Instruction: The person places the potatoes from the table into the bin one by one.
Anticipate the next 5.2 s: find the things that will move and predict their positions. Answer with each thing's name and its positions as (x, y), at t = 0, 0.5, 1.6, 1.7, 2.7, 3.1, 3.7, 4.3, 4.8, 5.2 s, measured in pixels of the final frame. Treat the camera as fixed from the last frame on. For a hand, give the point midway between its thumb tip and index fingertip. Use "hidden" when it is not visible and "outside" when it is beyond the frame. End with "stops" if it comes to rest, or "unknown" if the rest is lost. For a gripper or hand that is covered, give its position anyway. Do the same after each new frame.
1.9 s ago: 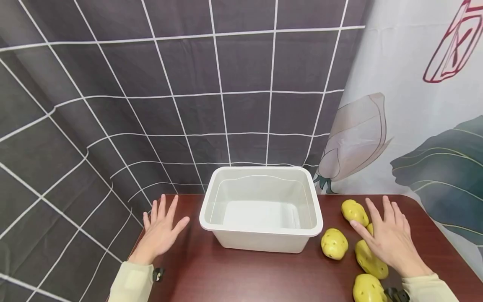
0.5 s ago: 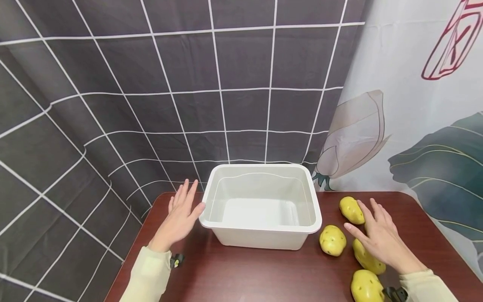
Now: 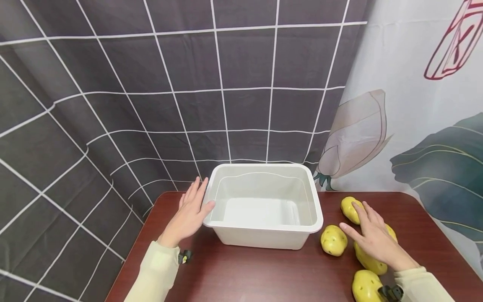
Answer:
yellow potato: (334, 241) (334, 241) (334, 241) (334, 241) (331, 241) (332, 239) (334, 235) (336, 230) (338, 226) (341, 224)
left hand: (212, 191) (218, 192) (222, 203) stops
right hand: (353, 214) (346, 218) (330, 234) (330, 235) (330, 244) (331, 241) (333, 236) (334, 230) (336, 227) (338, 224)

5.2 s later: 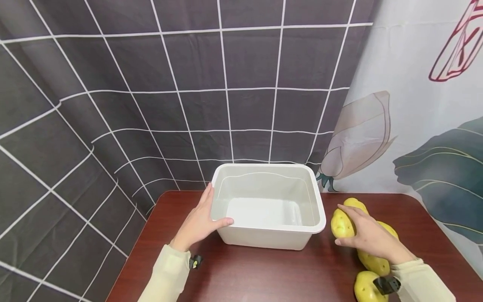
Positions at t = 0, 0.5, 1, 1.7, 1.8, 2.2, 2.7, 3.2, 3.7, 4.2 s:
yellow potato: (343, 225) (344, 220) (344, 216) (345, 210) (345, 208) (345, 203) (339, 198) (331, 196) (321, 193) (312, 189)
right hand: (340, 224) (341, 221) (341, 216) (342, 208) (342, 207) (343, 202) (337, 196) (328, 194) (318, 191) (308, 187)

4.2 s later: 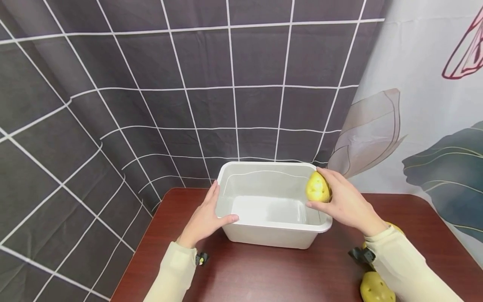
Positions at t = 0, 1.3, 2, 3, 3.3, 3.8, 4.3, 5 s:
yellow potato: (318, 188) (295, 175) (284, 178) (285, 188) (288, 198) (272, 215) stops
right hand: (315, 186) (293, 175) (283, 178) (285, 190) (286, 189) (285, 183) (289, 183) (304, 180)

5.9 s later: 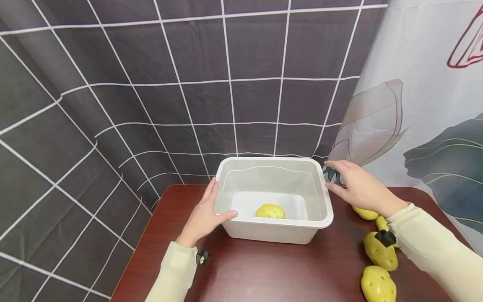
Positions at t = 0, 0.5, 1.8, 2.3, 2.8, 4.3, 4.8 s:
yellow potato: (365, 211) (365, 211) (365, 211) (365, 211) (362, 206) (359, 203) (359, 203)
right hand: (329, 174) (339, 176) (358, 190) (360, 196) (362, 199) (364, 204) (364, 204)

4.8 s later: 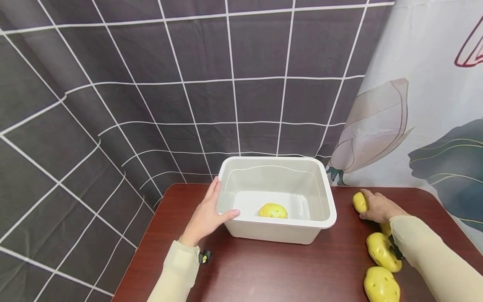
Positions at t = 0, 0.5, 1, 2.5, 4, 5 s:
yellow potato: (362, 203) (359, 201) (358, 199) (356, 194) (364, 187) (359, 184)
right hand: (368, 205) (365, 202) (363, 202) (359, 195) (365, 189) (359, 185)

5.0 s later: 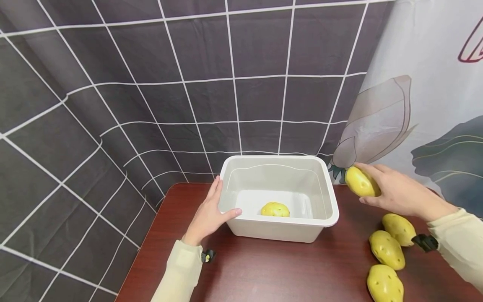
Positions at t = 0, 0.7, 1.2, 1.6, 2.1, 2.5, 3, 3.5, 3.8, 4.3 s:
yellow potato: (361, 182) (354, 182) (349, 181) (344, 181) (337, 181) (329, 183) (321, 187) (318, 191) (314, 194) (312, 197)
right hand: (361, 183) (355, 182) (350, 182) (344, 182) (337, 182) (329, 183) (321, 188) (318, 193) (315, 195) (312, 198)

